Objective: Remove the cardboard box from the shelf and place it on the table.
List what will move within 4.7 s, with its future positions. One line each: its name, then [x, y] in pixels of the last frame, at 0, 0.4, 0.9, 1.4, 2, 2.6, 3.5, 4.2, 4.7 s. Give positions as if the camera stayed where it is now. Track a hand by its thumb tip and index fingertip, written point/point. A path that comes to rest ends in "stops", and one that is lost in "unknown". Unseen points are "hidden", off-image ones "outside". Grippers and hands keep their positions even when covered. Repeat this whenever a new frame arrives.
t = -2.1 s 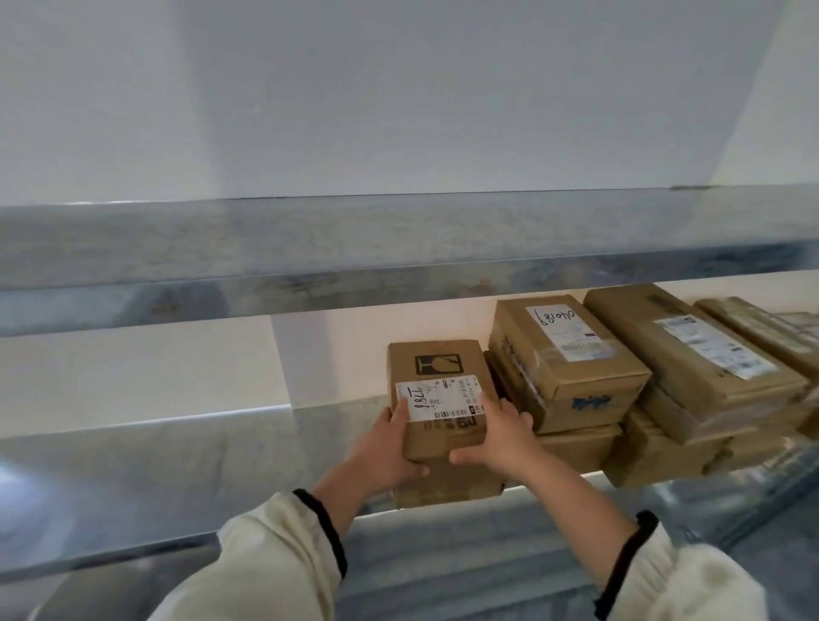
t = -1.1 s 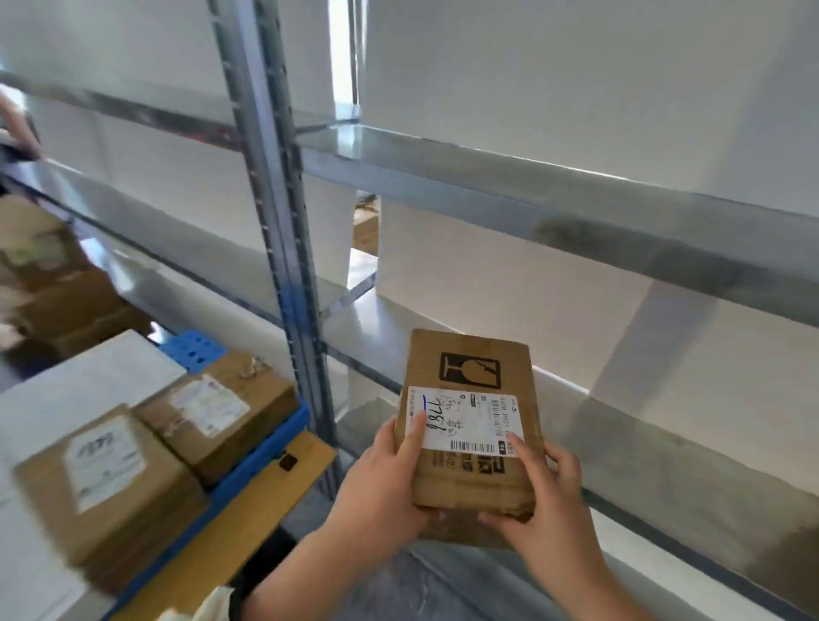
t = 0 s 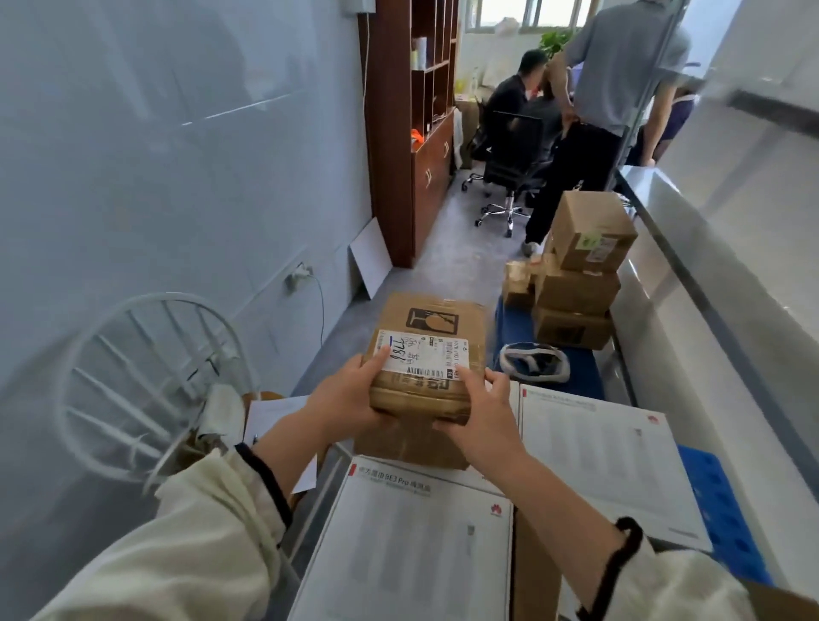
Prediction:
left hand: [397, 418]/[385, 336] [388, 418]/[382, 340] [389, 421]/[383, 343] [388, 427]/[385, 348] [393, 423]/[389, 338] [571, 493]/[591, 384] unknown
right hand: [431, 421]/[458, 362] [422, 420]/[448, 365] [420, 422]/[446, 367] [422, 427]/[446, 372] [422, 426]/[453, 358] [703, 582]/[774, 502] unknown

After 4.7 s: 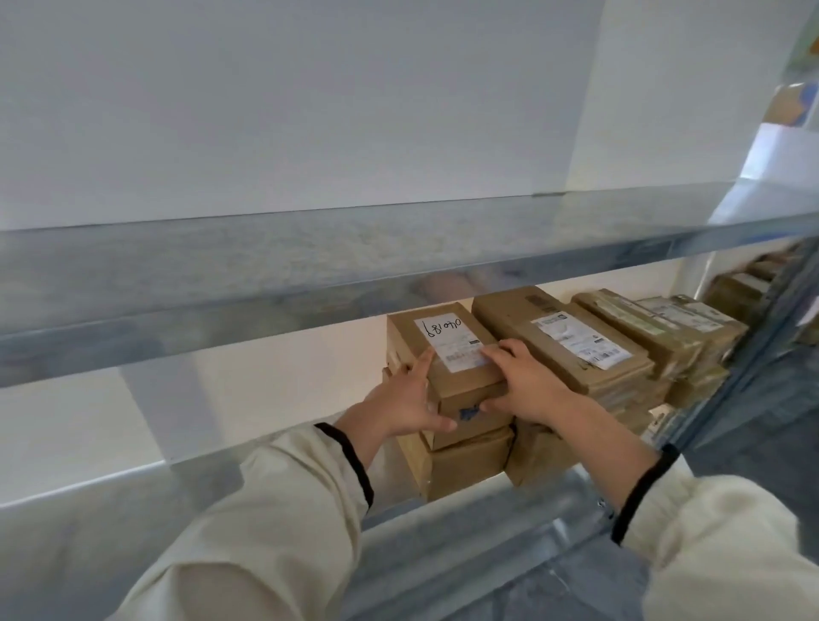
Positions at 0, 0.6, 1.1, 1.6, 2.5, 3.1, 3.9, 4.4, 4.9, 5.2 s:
small cardboard box marked 040189: [450, 362] [376, 370] outside hidden hidden hidden hidden hidden hidden hidden
left hand: [457, 427]/[429, 341] [386, 431]/[345, 350] outside unknown
right hand: [478, 408]/[481, 345] [395, 420]/[393, 349] outside unknown

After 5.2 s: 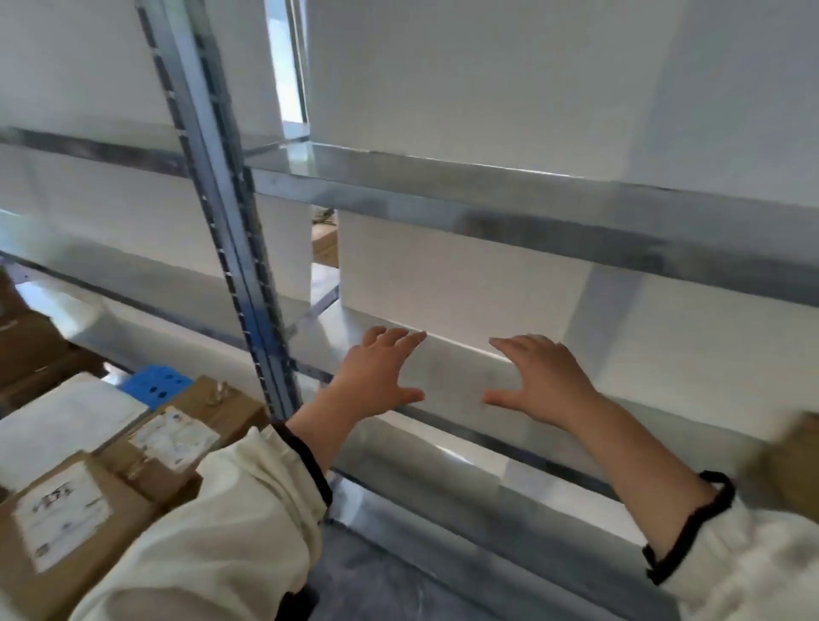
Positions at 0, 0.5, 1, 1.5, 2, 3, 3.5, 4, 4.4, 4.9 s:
small cardboard box with handwritten Chinese label: hidden outside outside outside [695, 446] [154, 423] [45, 383] [42, 421] [58, 432] [62, 439]
left hand: [425, 390]/[422, 325] [798, 517]/[794, 432] outside outside [691, 513]/[682, 432] [114, 513]/[62, 438] [19, 409]/outside [17, 421]/outside [25, 432]/outside [17, 444]/outside
right hand: [475, 392]/[486, 333] outside outside outside [723, 522]/[737, 458] [145, 493]/[141, 415] [48, 392]/[23, 343] [48, 403]/[22, 366] [55, 415]/[36, 377] [55, 419]/[28, 382]

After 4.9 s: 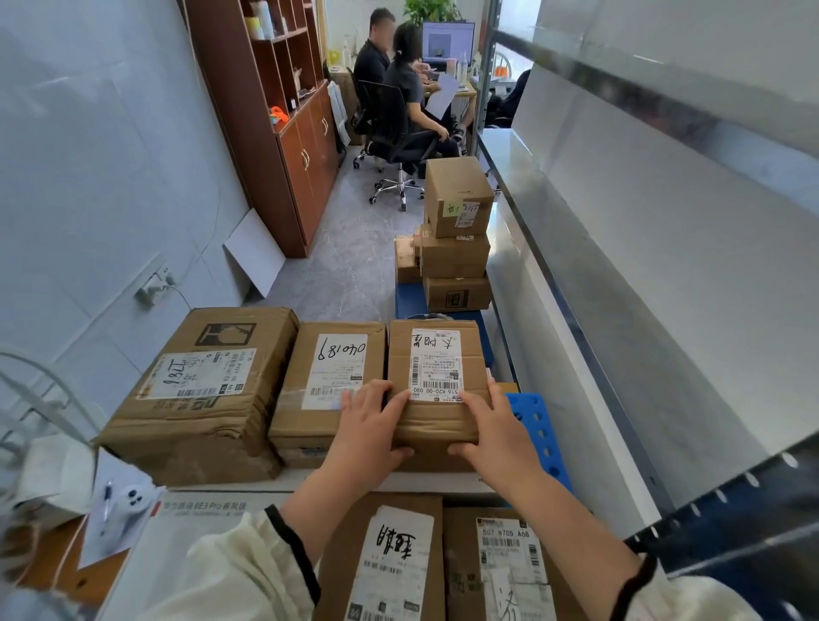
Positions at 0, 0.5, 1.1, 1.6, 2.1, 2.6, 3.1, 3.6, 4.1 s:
small cardboard box with handwritten Chinese label: [436, 384] [437, 389] [416, 409] stops
left hand: [413, 443]/[405, 381] [416, 447]/[407, 375] [498, 595]/[540, 502] unknown
right hand: [449, 444]/[458, 385] [452, 453]/[473, 376] outside/[696, 598] unknown

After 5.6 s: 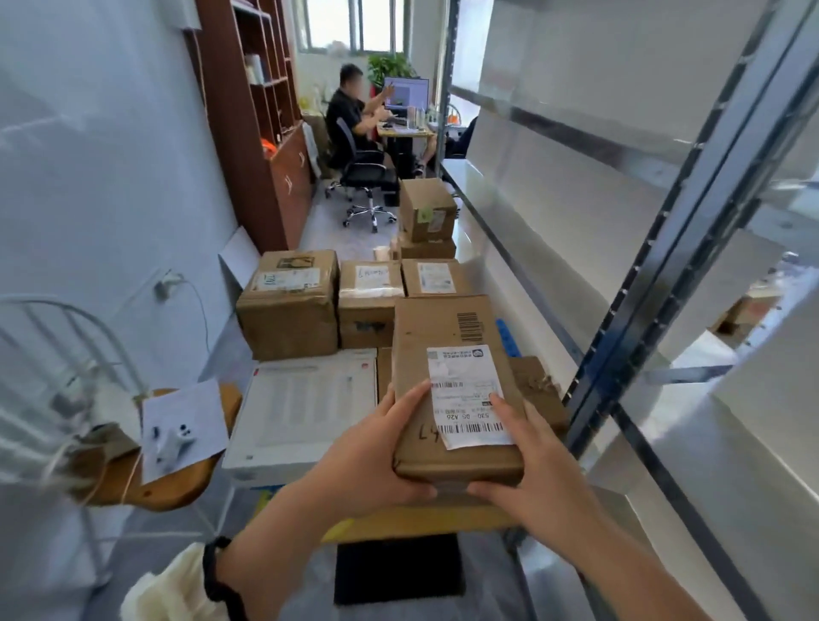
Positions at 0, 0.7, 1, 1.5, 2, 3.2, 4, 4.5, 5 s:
long cardboard box with printed barcode: [454, 387] [281, 388] [275, 390] [270, 396] [271, 400] [260, 389] stops
left hand: [439, 496]/[434, 373] [260, 463]/[254, 369] [245, 460]/[246, 373] [230, 464]/[235, 379] [232, 466]/[235, 385] [454, 426]/[479, 352] unknown
right hand: [462, 488]/[488, 384] [279, 449]/[302, 374] [265, 447]/[290, 376] [259, 456]/[274, 388] [262, 460]/[273, 392] [530, 485]/[572, 408] unknown

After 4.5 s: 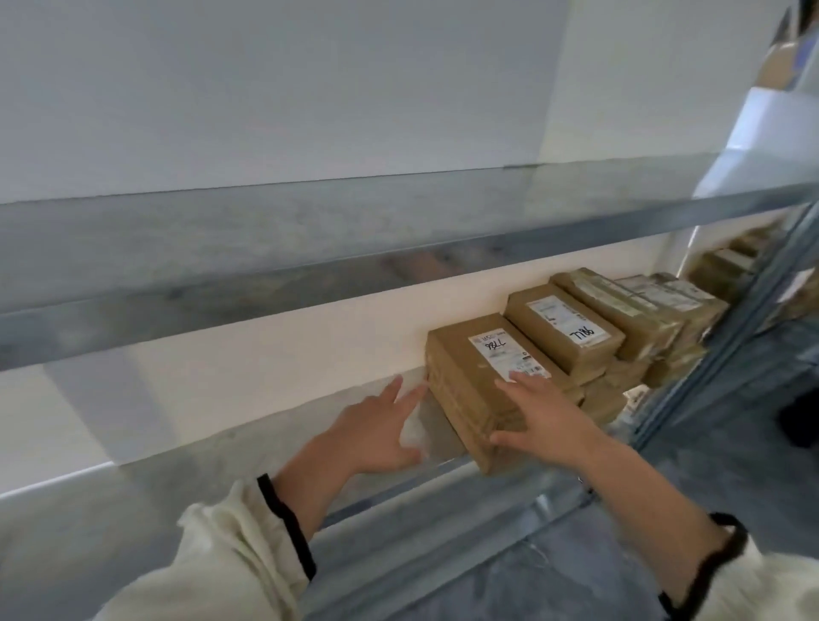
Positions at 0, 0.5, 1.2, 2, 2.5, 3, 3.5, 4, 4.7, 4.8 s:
wide cardboard box marked 7786: [493, 382] [502, 376] [465, 391] outside hidden hidden hidden hidden hidden hidden
left hand: [429, 450]/[429, 375] [524, 441]/[498, 366] [489, 461]/[442, 384] outside unknown
right hand: [485, 434]/[494, 372] [548, 427]/[532, 371] [509, 442]/[487, 381] outside unknown

